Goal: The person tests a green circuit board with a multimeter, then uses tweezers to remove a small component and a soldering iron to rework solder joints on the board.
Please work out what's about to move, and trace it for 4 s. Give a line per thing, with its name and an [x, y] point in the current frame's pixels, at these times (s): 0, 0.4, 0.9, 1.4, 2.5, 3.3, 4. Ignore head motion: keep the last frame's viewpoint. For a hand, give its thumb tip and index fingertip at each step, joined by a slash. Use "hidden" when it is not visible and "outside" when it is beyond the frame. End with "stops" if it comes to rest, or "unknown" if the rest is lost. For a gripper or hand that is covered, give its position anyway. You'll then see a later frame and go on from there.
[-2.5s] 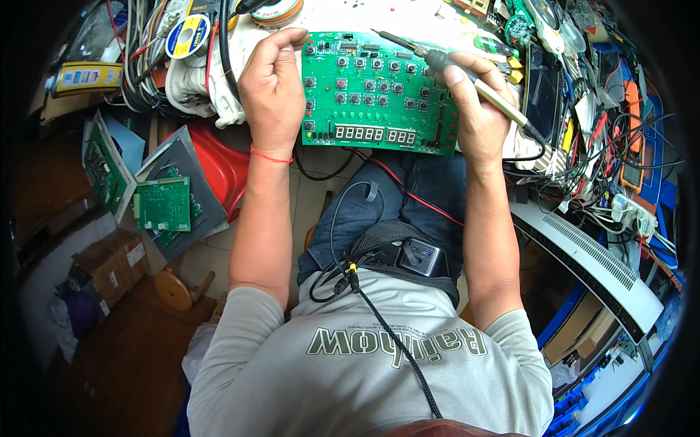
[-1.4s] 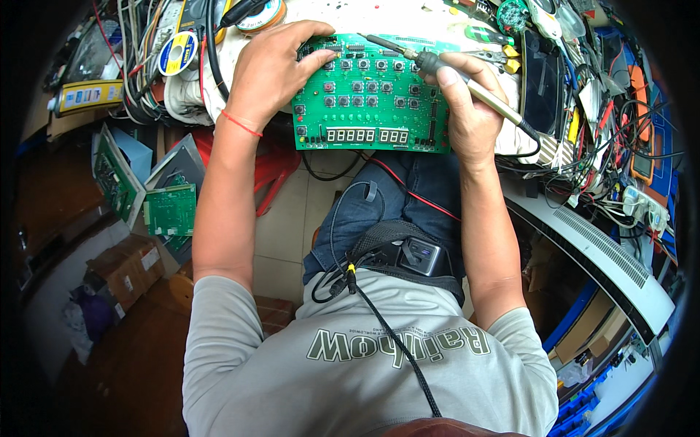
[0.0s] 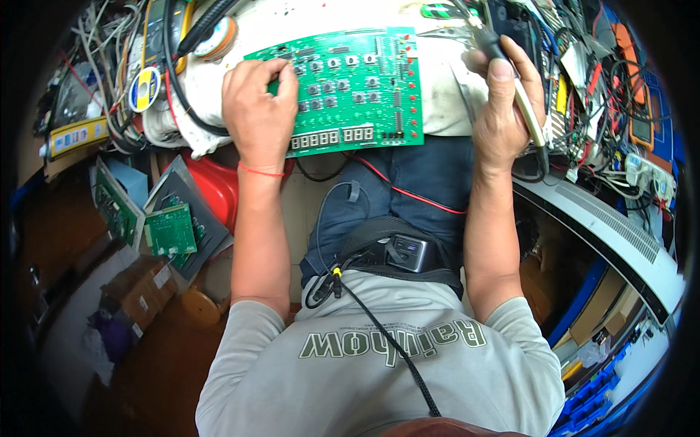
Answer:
soldering iron: [498, 57] [434, 65] [397, 73] [371, 65] [367, 60] [367, 60] [428, 77]
right hand: [499, 64]/[502, 41] [429, 81]/[436, 54] [393, 92]/[398, 65] [370, 79]/[372, 54] [364, 70]/[364, 49] [365, 70]/[365, 49] [427, 87]/[425, 65]

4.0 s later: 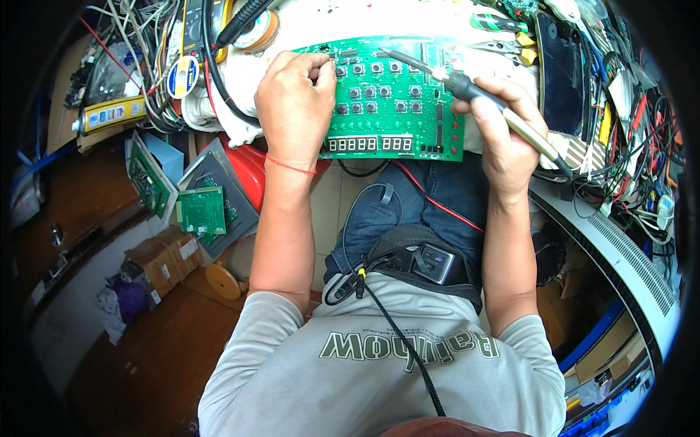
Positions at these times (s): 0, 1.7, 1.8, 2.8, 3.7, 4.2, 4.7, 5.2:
soldering iron: [472, 93] [548, 207] [548, 207] [553, 216] [525, 178] [452, 113] [412, 110] [412, 115]
left hand: [329, 65]/[323, 60] outside outside [473, 70]/[468, 67] [321, 61]/[320, 56] [312, 59]/[315, 55] [317, 70]/[319, 68] [319, 75]/[324, 74]
right hand: [471, 103]/[471, 79] [552, 217]/[551, 194] [552, 218]/[551, 195] [557, 228]/[555, 202] [531, 191]/[526, 162] [455, 124]/[453, 99] [406, 123]/[408, 97] [406, 129]/[409, 101]

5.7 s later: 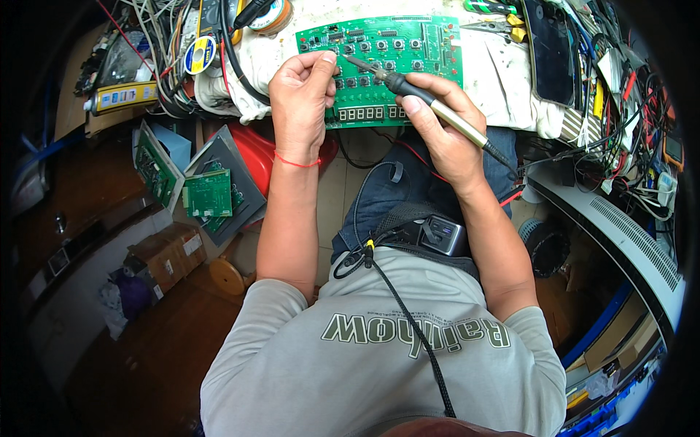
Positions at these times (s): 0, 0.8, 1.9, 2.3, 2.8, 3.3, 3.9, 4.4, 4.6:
soldering iron: [409, 90] [406, 91] [419, 82] [411, 86] [410, 86] [430, 87] hidden [510, 47] [452, 61]
right hand: [405, 102]/[407, 80] [401, 105]/[404, 82] [414, 96]/[417, 73] [407, 101]/[411, 76] [407, 101]/[411, 76] [424, 103]/[429, 76] unknown

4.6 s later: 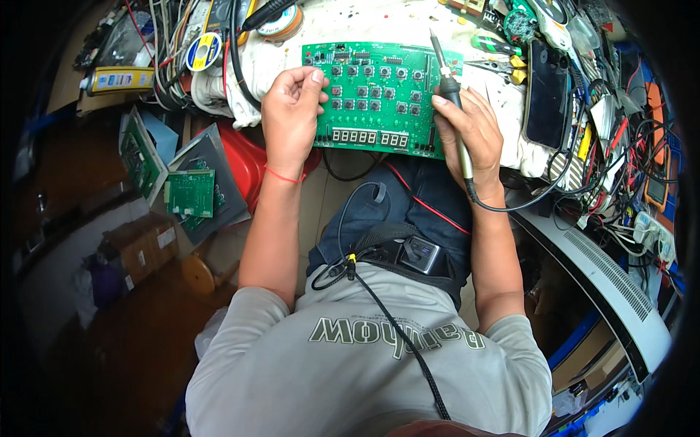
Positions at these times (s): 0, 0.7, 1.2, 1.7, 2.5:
soldering iron: [451, 96] [445, 106] [442, 108] [438, 110] [434, 111]
left hand: [319, 72]/[320, 71] [340, 63]/[333, 63] stops
right hand: [438, 116]/[438, 98] [426, 127]/[431, 110] [423, 127]/[427, 112] [421, 128]/[423, 115] [420, 131]/[420, 118]

